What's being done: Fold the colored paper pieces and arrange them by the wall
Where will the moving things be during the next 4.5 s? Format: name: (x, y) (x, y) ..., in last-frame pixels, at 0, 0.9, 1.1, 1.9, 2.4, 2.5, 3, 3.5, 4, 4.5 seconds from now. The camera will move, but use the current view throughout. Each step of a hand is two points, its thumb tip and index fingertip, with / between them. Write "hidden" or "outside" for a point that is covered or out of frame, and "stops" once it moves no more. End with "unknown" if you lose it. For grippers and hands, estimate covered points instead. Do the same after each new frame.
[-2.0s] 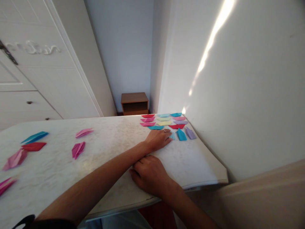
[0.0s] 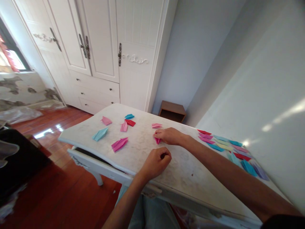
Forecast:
magenta folded paper: (157, 139) (173, 138) (180, 142) (218, 156) (220, 156) (221, 156) (223, 155) stops
left hand: (167, 158)/(170, 161) (165, 148)/(167, 147) (168, 148)/(167, 150) (170, 149)/(166, 149) (170, 149)/(166, 148) (170, 149)/(166, 149) (171, 148)/(166, 148) (171, 148)/(167, 148) (140, 145)/(140, 144) (119, 145)/(118, 145)
right hand: (161, 138)/(156, 139) (172, 142)/(173, 144) (181, 148)/(179, 147) (224, 157)/(223, 161) (222, 165)/(219, 159) (221, 165)/(219, 158) (221, 163)/(221, 154) (217, 165)/(218, 175) (200, 175)/(202, 183) (199, 177)/(198, 181)

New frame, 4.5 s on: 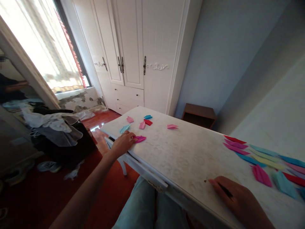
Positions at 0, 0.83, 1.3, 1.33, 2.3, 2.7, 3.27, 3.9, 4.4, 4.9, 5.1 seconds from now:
magenta folded paper: (140, 139) (179, 144) (236, 155) (239, 157) (244, 164) (241, 162) stops
left hand: (136, 138)/(136, 139) (179, 148)/(172, 148) (237, 160)/(225, 159) (239, 161)/(228, 160) (244, 172)/(248, 166) (243, 170)/(243, 169) (219, 161)/(222, 162) (175, 149)/(178, 150) (174, 145)/(178, 147) stops
right hand: (212, 183)/(211, 190) (211, 180)/(214, 190) (210, 179)/(213, 186) (210, 179)/(213, 186) (209, 181)/(213, 186) (209, 181)/(213, 186) (213, 181)/(216, 190) (202, 162)/(202, 167) (172, 129)/(167, 123) (170, 129)/(168, 126) (169, 128)/(169, 127)

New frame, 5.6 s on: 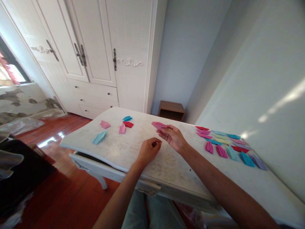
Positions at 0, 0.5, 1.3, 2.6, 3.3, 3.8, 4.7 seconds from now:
pink folded paper: (159, 126) (188, 135) (265, 174) (274, 178) (279, 180) stops
light blue folded paper: (100, 137) (100, 137) (100, 137) (100, 137) (100, 137) (100, 137) (111, 141)
left hand: (160, 144)/(163, 144) (161, 143)/(161, 144) (165, 144)/(160, 142) (167, 144)/(161, 142) (163, 143)/(161, 144) (124, 136)/(125, 134) (116, 145)/(109, 140)
right hand: (161, 129)/(164, 128) (192, 140)/(192, 145) (280, 181)/(272, 185) (273, 180)/(264, 171) (204, 161)/(199, 163) (203, 168)/(201, 168) (202, 170)/(200, 169)

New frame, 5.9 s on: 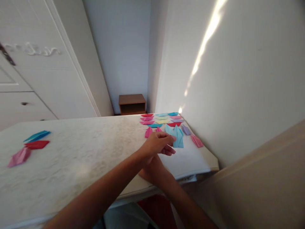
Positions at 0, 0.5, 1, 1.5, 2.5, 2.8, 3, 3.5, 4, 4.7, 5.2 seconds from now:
light blue folded paper: (177, 138) (184, 144) (185, 146) (182, 142) (187, 142) (188, 144) stops
red folded paper: (37, 144) (37, 144) (37, 144) (37, 144) (37, 144) (37, 144) (37, 144) (37, 144) (37, 144) (48, 145) (50, 156)
left hand: (180, 139)/(173, 143) (188, 146)/(183, 147) (186, 146)/(181, 140) (192, 158)/(189, 151) (188, 153)/(190, 152) (152, 154)/(158, 149) (105, 161)/(112, 156) (46, 178)/(58, 173) (34, 187)/(41, 188) (35, 186)/(43, 186) (34, 186)/(44, 184)

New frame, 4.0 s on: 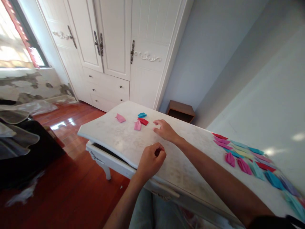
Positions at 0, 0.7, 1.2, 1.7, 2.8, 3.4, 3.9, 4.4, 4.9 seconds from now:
red folded paper: (143, 122) (150, 123) (151, 132) (155, 134) (249, 187) (265, 193) (266, 190) (270, 187) (271, 191)
left hand: (162, 152)/(165, 156) (162, 151)/(165, 154) (162, 151)/(165, 153) (162, 150)/(165, 152) (167, 150)/(164, 149) (221, 171)/(218, 173) (219, 173)/(216, 175) stops
right hand: (155, 129)/(153, 123) (155, 126)/(154, 126) (154, 133)/(148, 133) (161, 137)/(159, 138) (262, 196)/(249, 193) (286, 201)/(278, 201) (267, 205)/(256, 191) (270, 200)/(264, 185) (301, 214)/(295, 201)

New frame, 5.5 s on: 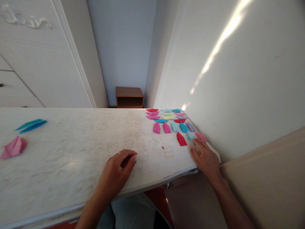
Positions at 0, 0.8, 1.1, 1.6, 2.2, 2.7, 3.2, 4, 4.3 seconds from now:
pink folded paper: (14, 148) (14, 148) (14, 148) (13, 150) (11, 159) (58, 152) (140, 142) (171, 143) (171, 143)
left hand: (135, 156)/(137, 157) (130, 156)/(133, 156) (78, 155)/(85, 153) (13, 151)/(5, 156) (12, 159)/(5, 154) (63, 152)/(59, 157) (141, 146)/(133, 148) (171, 140)/(167, 141) (173, 148)/(171, 138)
right hand: (193, 146)/(192, 140) (147, 159)/(150, 169) (144, 161)/(149, 170) (144, 164)/(148, 168) (146, 165)/(148, 168) (145, 164)/(147, 169) (144, 161)/(144, 169) (142, 168)/(144, 177) (141, 173)/(141, 178)

